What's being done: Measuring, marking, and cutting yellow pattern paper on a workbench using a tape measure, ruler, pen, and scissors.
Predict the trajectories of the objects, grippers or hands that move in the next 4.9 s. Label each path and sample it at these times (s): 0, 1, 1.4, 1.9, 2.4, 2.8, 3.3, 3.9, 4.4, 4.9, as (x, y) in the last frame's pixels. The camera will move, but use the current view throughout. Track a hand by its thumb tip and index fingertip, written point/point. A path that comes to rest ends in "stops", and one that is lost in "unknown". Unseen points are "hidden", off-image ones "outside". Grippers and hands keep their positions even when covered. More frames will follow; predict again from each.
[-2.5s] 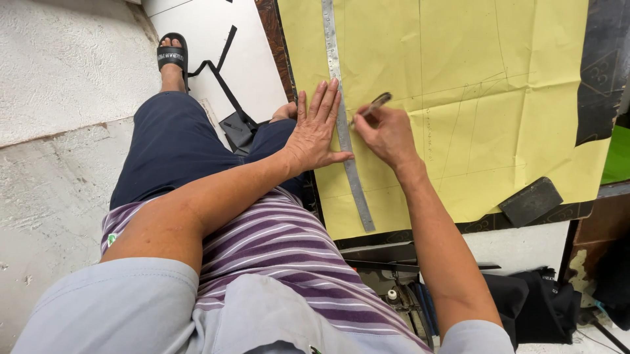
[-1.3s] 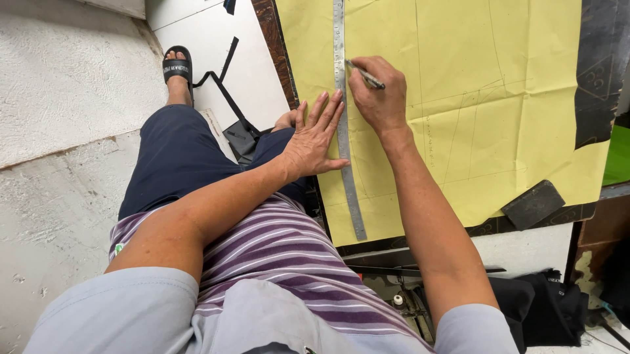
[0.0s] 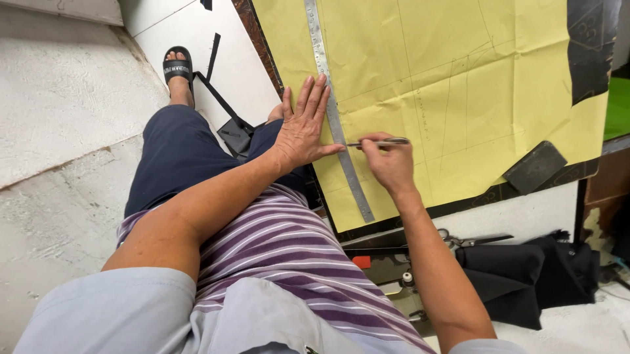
curved metal ruler: (325, 77) (307, 85) (308, 83) (307, 79) (303, 73) (301, 68) (298, 45) (375, 100) (446, 223) (434, 219)
silver pen: (379, 144) (374, 196) (368, 196) (364, 193) (342, 117) (330, 53) (342, 194) (316, 212) (358, 224) (249, 274)
left hand: (345, 151)/(329, 88) (328, 156)/(313, 88) (329, 156)/(313, 89) (328, 156)/(313, 88) (327, 155)/(313, 88) (325, 153)/(311, 86) (298, 132)/(305, 91) (295, 54)/(317, 42) (306, 52)/(330, 46) (300, 134)/(314, 142)
right hand: (363, 144)/(359, 141) (358, 194)/(355, 191) (355, 194)/(352, 193) (351, 193)/(349, 193) (323, 129)/(326, 129) (309, 60)/(310, 63) (340, 201)/(344, 190) (308, 206)/(320, 210) (350, 219)/(357, 229) (253, 264)/(247, 268)

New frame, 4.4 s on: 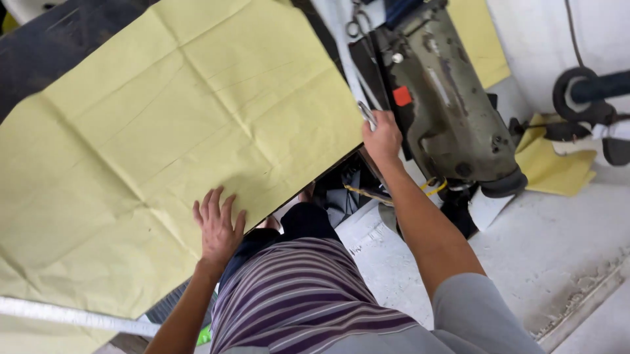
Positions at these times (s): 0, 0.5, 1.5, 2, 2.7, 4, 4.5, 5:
curved metal ruler: (341, 41) (345, 65) stops
silver pen: (368, 115) (442, 196) (360, 245) (379, 207) (315, 141) (299, 162) (288, 170) (303, 198)
yellow tape measure: (418, 192) (408, 200) (278, 184) (275, 172) (290, 122) (278, 145) (277, 146) (277, 200)
left hand: (244, 210)/(233, 197) (303, 195)/(305, 183) (171, 91)/(184, 81) (240, 108)/(246, 107) (290, 134)/(287, 139) (259, 173)/(254, 183) (257, 173)/(253, 183) (229, 160)/(247, 161)
right hand: (366, 124)/(373, 115) (431, 196)/(437, 199) (360, 251)/(365, 261) (372, 206)/(364, 219) (306, 138)/(300, 129) (271, 161)/(267, 157) (265, 165)/(262, 166) (294, 209)/(293, 225)

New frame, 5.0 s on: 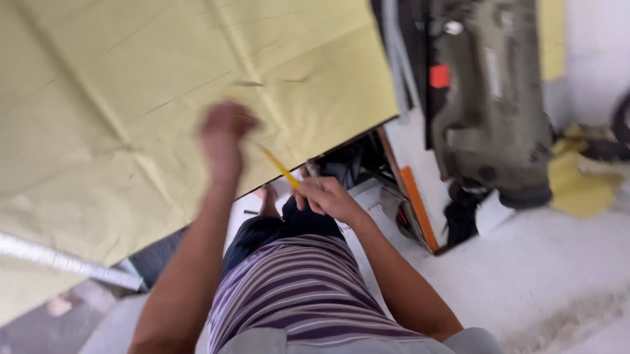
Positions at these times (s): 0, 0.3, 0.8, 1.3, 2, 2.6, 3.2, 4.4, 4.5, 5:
curved metal ruler: (396, 49) (396, 49) (396, 49) (396, 49) (419, 9) (411, 77) (402, 0) stops
silver pen: (312, 173) (458, 183) (471, 181) (415, 151) (407, 111) (413, 94) (190, 172) (363, 172) (363, 166) (369, 158)
yellow tape measure: (282, 169) (339, 161) (411, 172) (418, 140) stops
L-shaped metal square ruler: (54, 260) (54, 260) (54, 260) (54, 260) (54, 260) outside outside (330, 70) (334, 66) (341, 62)
left hand: (235, 113)/(255, 118) (247, 139)/(258, 136) (345, 127)/(344, 124) (325, 87)/(327, 81) (319, 73)/(320, 58) (65, 234)/(33, 258) (80, 254)/(67, 274) (333, 88)/(319, 50) (339, 86)/(327, 41) (348, 85)/(328, 35)
right hand: (300, 184)/(295, 202) (432, 184)/(427, 189) (456, 164)/(458, 163) (412, 152)/(417, 145) (405, 117)/(418, 100) (406, 97)/(398, 98) (202, 183)/(196, 180) (352, 169)/(347, 182) (353, 165)/(348, 178) (361, 157)/(358, 176)

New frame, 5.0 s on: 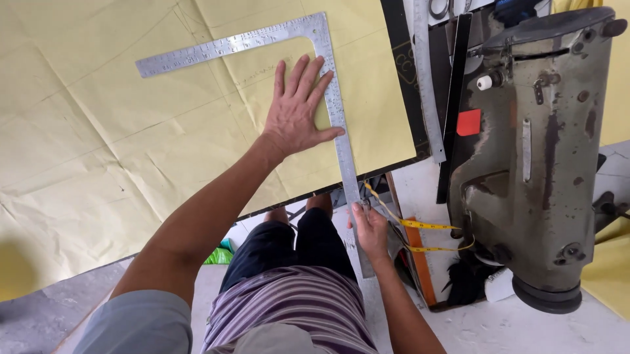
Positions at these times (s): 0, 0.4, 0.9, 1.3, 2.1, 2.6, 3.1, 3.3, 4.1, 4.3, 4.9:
silver pen: (366, 208) (413, 210) (374, 53) (360, 47) (371, 135) (394, 127) (365, 111) (388, 151) (407, 179) (415, 154) (460, 254)
yellow tape measure: (421, 225) (421, 225) (421, 225) (421, 225) (421, 225) (421, 225) (421, 225) (421, 225) (421, 225) (421, 225) (421, 241)
L-shaped metal square ruler: (337, 110) (332, 100) (335, 98) (332, 93) (331, 97) (325, 105) (321, 105) (323, 111) (427, 85) (432, 74) (423, 81)
left hand: (347, 132)/(332, 71) (345, 130)/(331, 67) (347, 130)/(333, 68) (346, 131)/(333, 68) (345, 131)/(332, 67) (336, 118)/(322, 77) (333, 114)/(317, 80) (332, 115)/(318, 80) (231, 204)/(224, 187) (224, 207)/(216, 191) (268, 238)/(273, 227)
right hand: (356, 207)/(350, 225) (412, 198)/(388, 213) (347, 40)/(348, 32) (336, 35)/(334, 28) (349, 121)/(347, 114) (366, 113)/(361, 106) (346, 101)/(342, 99) (383, 135)/(372, 137) (395, 175)/(408, 173) (399, 154)/(418, 150) (449, 238)/(455, 246)

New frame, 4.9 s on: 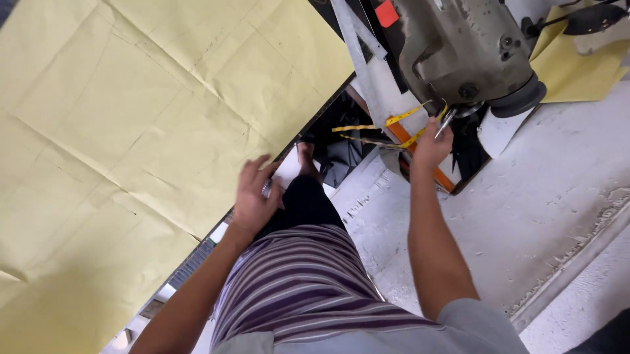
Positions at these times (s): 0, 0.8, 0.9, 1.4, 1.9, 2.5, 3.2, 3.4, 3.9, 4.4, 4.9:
silver pen: (445, 125) (346, 192) (357, 192) (355, 95) (288, 75) (286, 77) (286, 100) (289, 104) (398, 135) (321, 54) (319, 53)
yellow tape measure: (404, 118) (266, 131) (267, 134) (253, 61) (253, 56) (241, 89) (242, 91) (242, 84) (302, 144) (244, 99) (244, 93)
left hand: (280, 178)/(278, 164) (193, 42)/(209, 35) (165, 35)/(184, 28) (260, 74)/(258, 81) (260, 80)/(258, 88) (246, 129)/(245, 140) (247, 128)/(251, 135) (259, 112)/(268, 110) (236, 114)/(244, 118) (258, 113)/(264, 116) (258, 111)/(263, 114)
right hand: (429, 115)/(439, 124) (347, 200)/(358, 211) (356, 199)/(357, 206) (346, 83)/(330, 97) (278, 72)/(271, 70) (276, 71)/(269, 70) (271, 117)/(263, 119) (284, 131)/(274, 132) (386, 135)/(374, 137) (292, 57)/(287, 54) (293, 55)/(290, 56)

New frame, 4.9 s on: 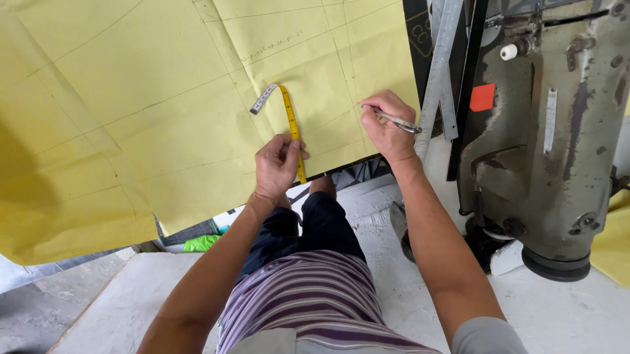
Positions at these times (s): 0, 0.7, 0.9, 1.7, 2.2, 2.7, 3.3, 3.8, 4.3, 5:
curved metal ruler: (438, 34) (438, 34) (438, 34) (438, 34) outside outside outside (314, 35) (322, 30) outside
silver pen: (394, 119) (442, 271) (498, 235) (407, 168) (451, 178) (470, 132) (481, 113) (419, 109) (416, 108) outside
yellow tape measure: (292, 123) (373, 204) (407, 242) (441, 219) stops
L-shaped metal square ruler: (443, 49) (443, 49) (443, 49) (460, 12) outside outside outside outside stops
left hand: (298, 142)/(302, 146) (300, 174)/(299, 181) (343, 278)/(340, 265) (315, 136)/(315, 122) outside outside outside (323, 37)/outside (357, 87)/(325, 22) (351, 86)/(328, 15)
right hand: (365, 104)/(361, 105) (433, 258)/(424, 271) (477, 218)/(469, 209) (401, 172)/(430, 166) (434, 182)/(452, 174) (447, 137)/(471, 126) (458, 129)/(486, 110) (412, 105)/(393, 118) (412, 102)/(390, 113) outside

